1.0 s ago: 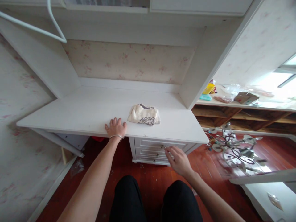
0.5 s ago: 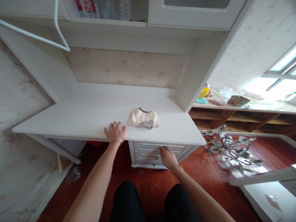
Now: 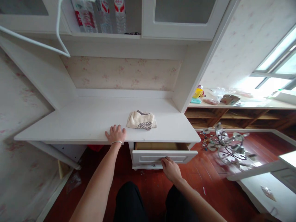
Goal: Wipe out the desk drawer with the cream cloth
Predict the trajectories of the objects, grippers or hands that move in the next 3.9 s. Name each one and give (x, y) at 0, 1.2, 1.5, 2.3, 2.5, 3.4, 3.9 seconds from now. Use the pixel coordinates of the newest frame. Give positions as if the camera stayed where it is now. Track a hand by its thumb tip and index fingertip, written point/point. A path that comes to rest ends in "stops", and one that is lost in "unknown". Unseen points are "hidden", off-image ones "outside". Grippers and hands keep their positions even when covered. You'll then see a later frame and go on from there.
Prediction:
cream cloth with dark pattern: (142, 120) (142, 120) (142, 120) (146, 125) (152, 131) (153, 148) (152, 162)
wooden desk drawer with white front: (163, 151) (172, 189) (168, 187) stops
left hand: (123, 129)/(121, 126) (146, 216)/(151, 217) (146, 218)/outside (147, 216)/(149, 219) (146, 216)/(149, 220) (145, 214)/(149, 218) (145, 214)/(149, 218)

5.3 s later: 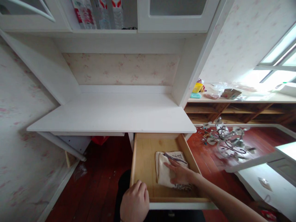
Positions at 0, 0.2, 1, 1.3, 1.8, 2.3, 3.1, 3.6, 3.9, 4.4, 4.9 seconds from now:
cream cloth with dark pattern: (172, 169) (173, 175) (149, 170) (147, 152) (162, 148) (169, 163) (150, 174) (149, 150) (160, 150) (169, 165) (158, 174)
right hand: (173, 184)/(165, 163) (179, 197)/(167, 168) (146, 184)/(140, 165) (143, 159)/(140, 150) (159, 154)/(156, 145) (174, 177)/(165, 162) (146, 188)/(143, 169) (145, 159)/(142, 148) (161, 156)/(156, 148) (178, 180)/(168, 167) (159, 191)/(150, 177)

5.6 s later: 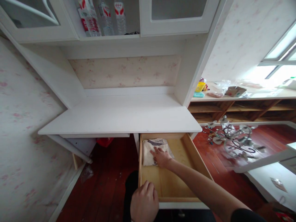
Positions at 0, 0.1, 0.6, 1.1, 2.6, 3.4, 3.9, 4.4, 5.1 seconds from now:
cream cloth with dark pattern: (156, 152) (163, 150) (177, 163) (166, 174) (165, 155) (154, 146) (177, 145) (188, 168) (164, 180)
right hand: (157, 160)/(151, 151) (164, 157)/(159, 149) (184, 175)/(175, 165) (171, 188)/(166, 182) (165, 157)/(163, 151) (151, 151)/(146, 149) (179, 149)/(175, 150) (196, 180)/(194, 177) (158, 175)/(161, 179)

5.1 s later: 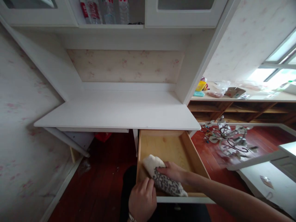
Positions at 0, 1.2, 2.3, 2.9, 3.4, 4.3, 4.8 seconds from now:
cream cloth with dark pattern: (162, 176) (147, 140) (175, 144) (183, 178) (154, 176) (145, 157) (149, 148)
right hand: (157, 170)/(160, 175) (151, 148)/(146, 142) (180, 151)/(178, 150) (194, 188)/(193, 187) (157, 186)/(155, 185) (141, 150)/(140, 150) (149, 142)/(147, 140)

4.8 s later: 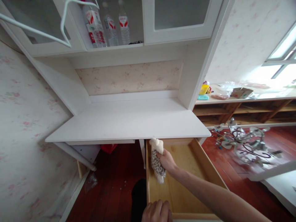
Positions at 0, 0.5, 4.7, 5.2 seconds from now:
cream cloth with dark pattern: (158, 160) (152, 150) (167, 148) (191, 160)
right hand: (157, 153)/(155, 151) (156, 158)/(151, 153) (171, 153)/(167, 153) (196, 171)/(196, 173)

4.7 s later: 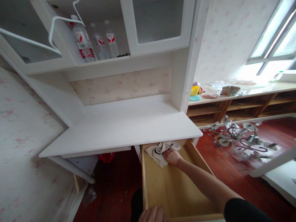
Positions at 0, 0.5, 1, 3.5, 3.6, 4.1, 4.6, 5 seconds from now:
cream cloth with dark pattern: (162, 152) (186, 162) (192, 195) (209, 206) (210, 206) (215, 168) (208, 176) (195, 150)
right hand: (166, 157)/(163, 157) (191, 172)/(191, 174) (192, 202)/(192, 203) (220, 203)/(223, 211) (223, 204)/(227, 213) (238, 183)/(223, 173) (226, 190)/(203, 176) (194, 154)/(186, 150)

